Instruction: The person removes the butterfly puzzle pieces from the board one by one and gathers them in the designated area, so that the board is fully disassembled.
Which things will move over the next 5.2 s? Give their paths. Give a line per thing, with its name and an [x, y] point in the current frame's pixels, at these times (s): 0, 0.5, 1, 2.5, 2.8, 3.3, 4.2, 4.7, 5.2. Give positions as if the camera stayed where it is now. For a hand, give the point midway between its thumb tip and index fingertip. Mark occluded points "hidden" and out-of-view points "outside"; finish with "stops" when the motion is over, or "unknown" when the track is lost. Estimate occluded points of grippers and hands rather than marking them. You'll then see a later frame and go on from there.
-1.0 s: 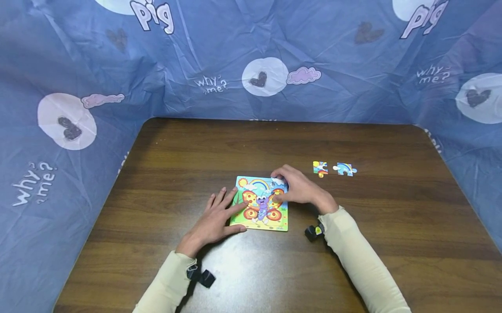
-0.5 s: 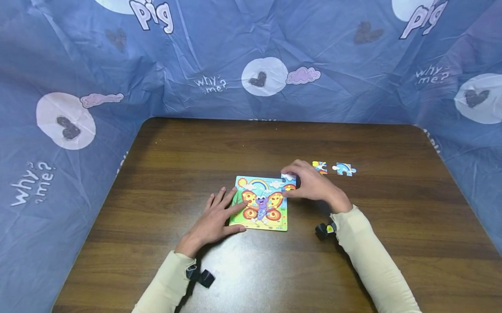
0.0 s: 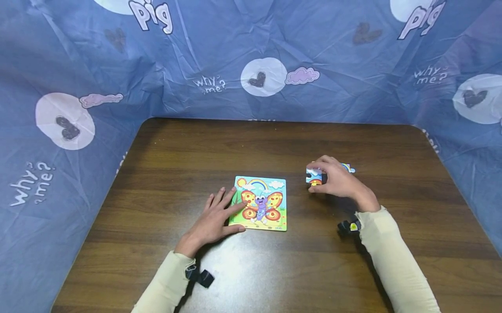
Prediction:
blue cloud corner puzzle piece: [315, 177] [343, 171] [362, 168] [367, 171] stops
right hand: [303, 177] [331, 172] [348, 170] [353, 172] [353, 171] [349, 163] [290, 160] [258, 175] [243, 187]

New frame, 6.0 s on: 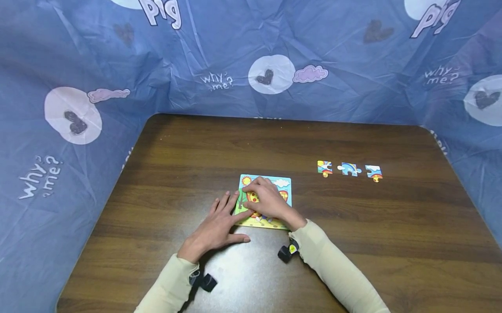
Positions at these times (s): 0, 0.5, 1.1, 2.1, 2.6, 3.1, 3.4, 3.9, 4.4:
green and yellow wing puzzle piece: [249, 197] [249, 197] [248, 197] [250, 197] [250, 194] [261, 190] [271, 188] [294, 189] [314, 187]
right hand: [241, 195] [240, 195] [241, 196] [240, 196] [241, 194] [249, 189] [259, 188] [281, 188] [300, 187]

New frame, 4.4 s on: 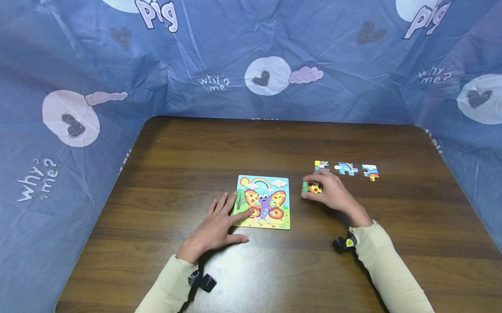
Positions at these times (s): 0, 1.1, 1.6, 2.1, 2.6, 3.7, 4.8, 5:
green and yellow wing puzzle piece: [311, 187] [322, 186] stops
right hand: [297, 186] [309, 186] [310, 186] [311, 185] [307, 177] [258, 195] stops

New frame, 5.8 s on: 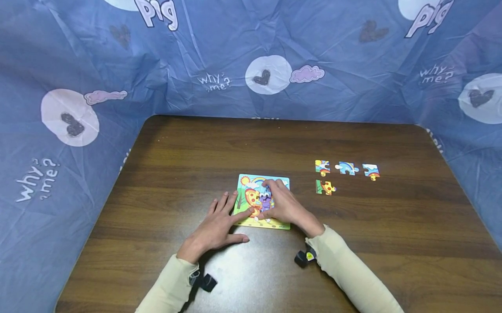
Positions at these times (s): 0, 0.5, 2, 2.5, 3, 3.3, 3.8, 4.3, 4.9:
purple butterfly face puzzle piece: [265, 199] [264, 198] [294, 192] [318, 193] [339, 190] [340, 190] [340, 190] [340, 189] [351, 188]
right hand: [257, 198] [257, 197] [289, 190] [311, 190] [331, 191] [336, 189] [332, 188] [333, 190] [343, 190]

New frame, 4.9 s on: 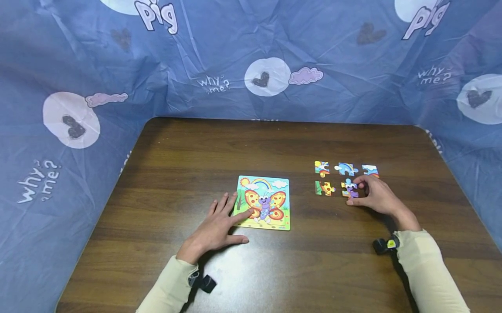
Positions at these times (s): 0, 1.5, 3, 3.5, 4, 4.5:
right hand: [342, 191] [342, 188] [269, 197] [268, 200] stops

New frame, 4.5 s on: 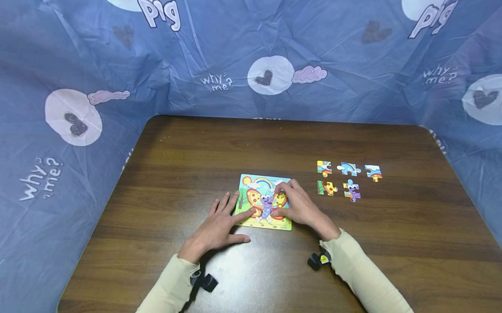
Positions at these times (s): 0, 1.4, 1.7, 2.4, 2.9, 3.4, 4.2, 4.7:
orange and yellow wing puzzle piece with purple tab: [281, 200] [280, 201] [281, 200] [302, 195] [327, 193] [353, 193] [375, 193] [377, 194]
right hand: [270, 202] [272, 201] [272, 201] [291, 194] [315, 192] [340, 192] [362, 192] [363, 192]

